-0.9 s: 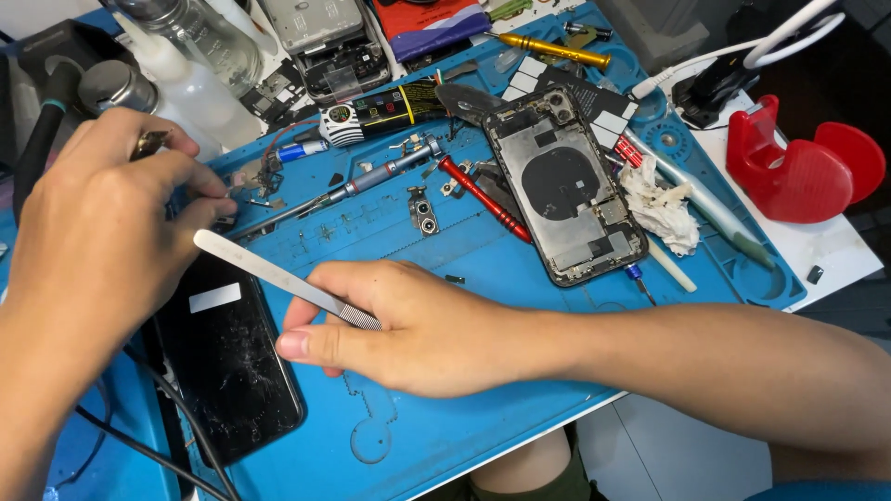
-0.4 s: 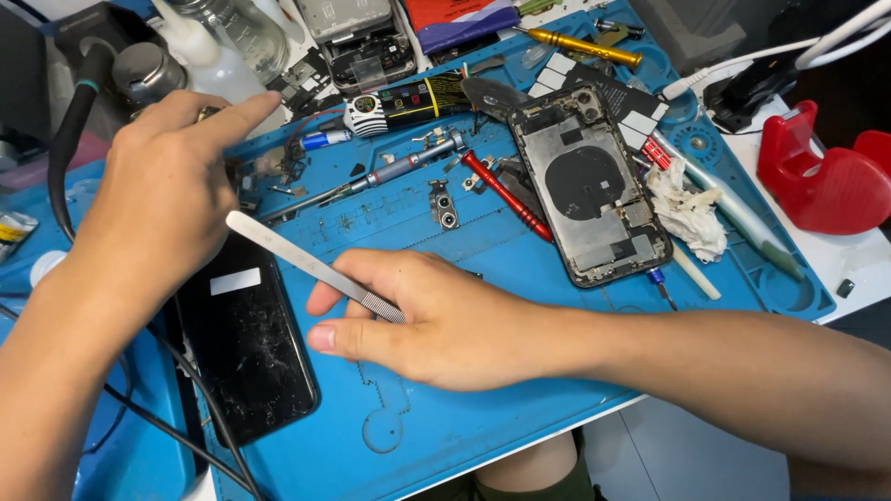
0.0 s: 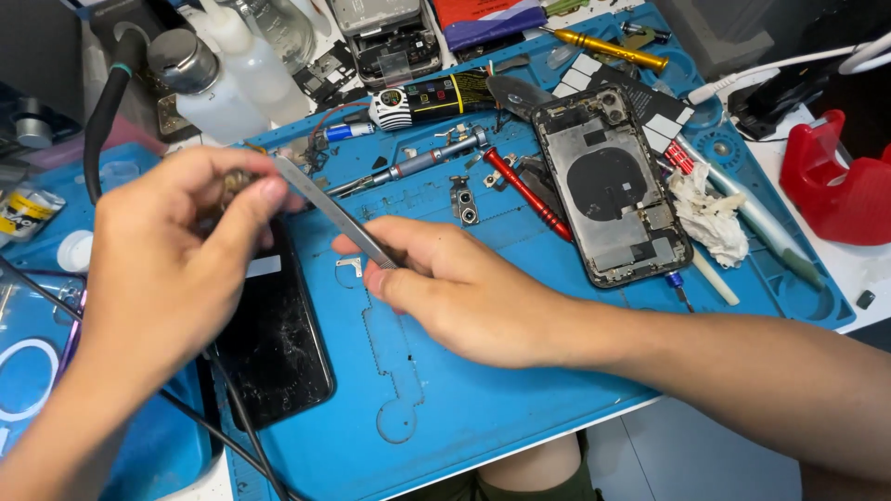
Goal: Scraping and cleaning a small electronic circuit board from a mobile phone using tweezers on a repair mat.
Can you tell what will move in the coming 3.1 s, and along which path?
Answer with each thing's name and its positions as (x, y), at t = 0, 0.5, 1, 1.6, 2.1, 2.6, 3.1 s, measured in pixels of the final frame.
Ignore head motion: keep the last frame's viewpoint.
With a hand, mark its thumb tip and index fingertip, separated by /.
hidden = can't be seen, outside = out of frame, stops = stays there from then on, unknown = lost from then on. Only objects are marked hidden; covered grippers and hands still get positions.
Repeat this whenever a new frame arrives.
metal tweezers: (365, 244) (387, 187) (396, 277) (408, 261) (411, 240) (409, 247) (426, 275)
small phone circuit board: (232, 189) (295, 351) (310, 356) (341, 340) (349, 329) (348, 334) (307, 346)
left hand: (274, 187)/(282, 174) (282, 352)/(323, 271) (298, 360)/(334, 280) (298, 365)/(349, 291) (291, 362)/(346, 290) (287, 367)/(344, 289) (292, 383)/(314, 270)
right hand: (367, 273)/(328, 251) (375, 226)/(354, 194) (370, 319)/(362, 294) (385, 301)/(385, 283) (387, 277)/(389, 267) (384, 279)/(382, 268) (417, 283)/(409, 276)

